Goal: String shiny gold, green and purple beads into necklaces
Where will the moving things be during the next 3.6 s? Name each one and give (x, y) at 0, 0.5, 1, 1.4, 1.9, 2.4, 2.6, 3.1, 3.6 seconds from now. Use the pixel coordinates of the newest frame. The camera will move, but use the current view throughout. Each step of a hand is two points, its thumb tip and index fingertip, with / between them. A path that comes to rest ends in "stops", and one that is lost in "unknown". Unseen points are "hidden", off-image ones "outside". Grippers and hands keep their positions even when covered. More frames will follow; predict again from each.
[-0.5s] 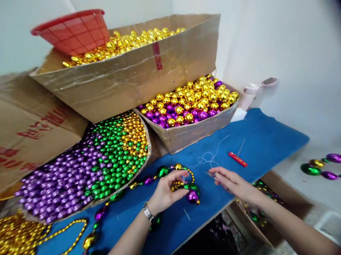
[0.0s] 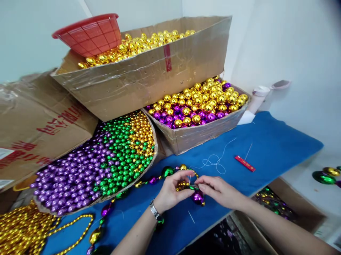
gold, green and purple bead necklace: (188, 188) (188, 189) (188, 184) (186, 184) (185, 188) (184, 187) (184, 187) (184, 187) (181, 188)
pink thread snips: (197, 186) (197, 182) (232, 182) stops
red lighter: (245, 164) (245, 164) (241, 159) (228, 162) (196, 173) (193, 173) (193, 173) (196, 175) (196, 187)
left hand: (194, 193)/(193, 173) (194, 194)/(193, 173) (186, 182)/(182, 163) (185, 185)/(183, 164) (186, 189)/(183, 166) (185, 189)/(182, 166) (185, 188)/(182, 166) (186, 187)/(182, 165) (188, 187)/(183, 164)
right hand: (200, 186)/(197, 189) (204, 181)/(200, 184) (241, 163)/(240, 158) (228, 166)/(222, 160) (189, 175)/(195, 177) (188, 177)/(191, 175) (188, 177)/(187, 173) (193, 182)/(194, 173) (193, 188)/(186, 182)

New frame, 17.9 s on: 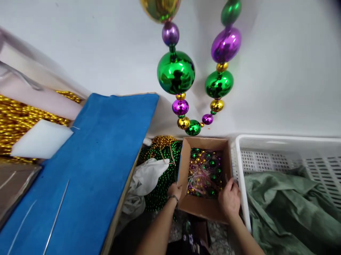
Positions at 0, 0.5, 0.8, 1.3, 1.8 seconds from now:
small cardboard box of mixed beads: (205, 177) (197, 177) (197, 177) (198, 176) (202, 178)
left hand: (181, 186)/(179, 186) (174, 189)/(171, 189) (173, 190)/(171, 189) unknown
right hand: (224, 188)/(233, 178) (214, 185)/(221, 174) (213, 186)/(220, 174) (217, 188)/(224, 173) (242, 254)/(235, 232)

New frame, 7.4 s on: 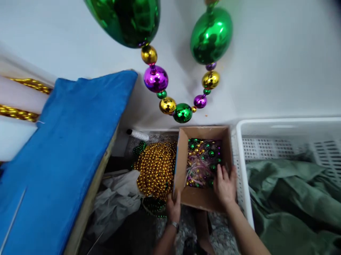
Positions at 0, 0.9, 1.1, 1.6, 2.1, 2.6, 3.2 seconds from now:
green woven sack: (296, 205) (296, 205) outside hidden outside outside outside
left hand: (177, 195)/(176, 195) (194, 194)/(190, 189) outside outside unknown
right hand: (219, 178)/(221, 167) outside/(315, 243) outside unknown

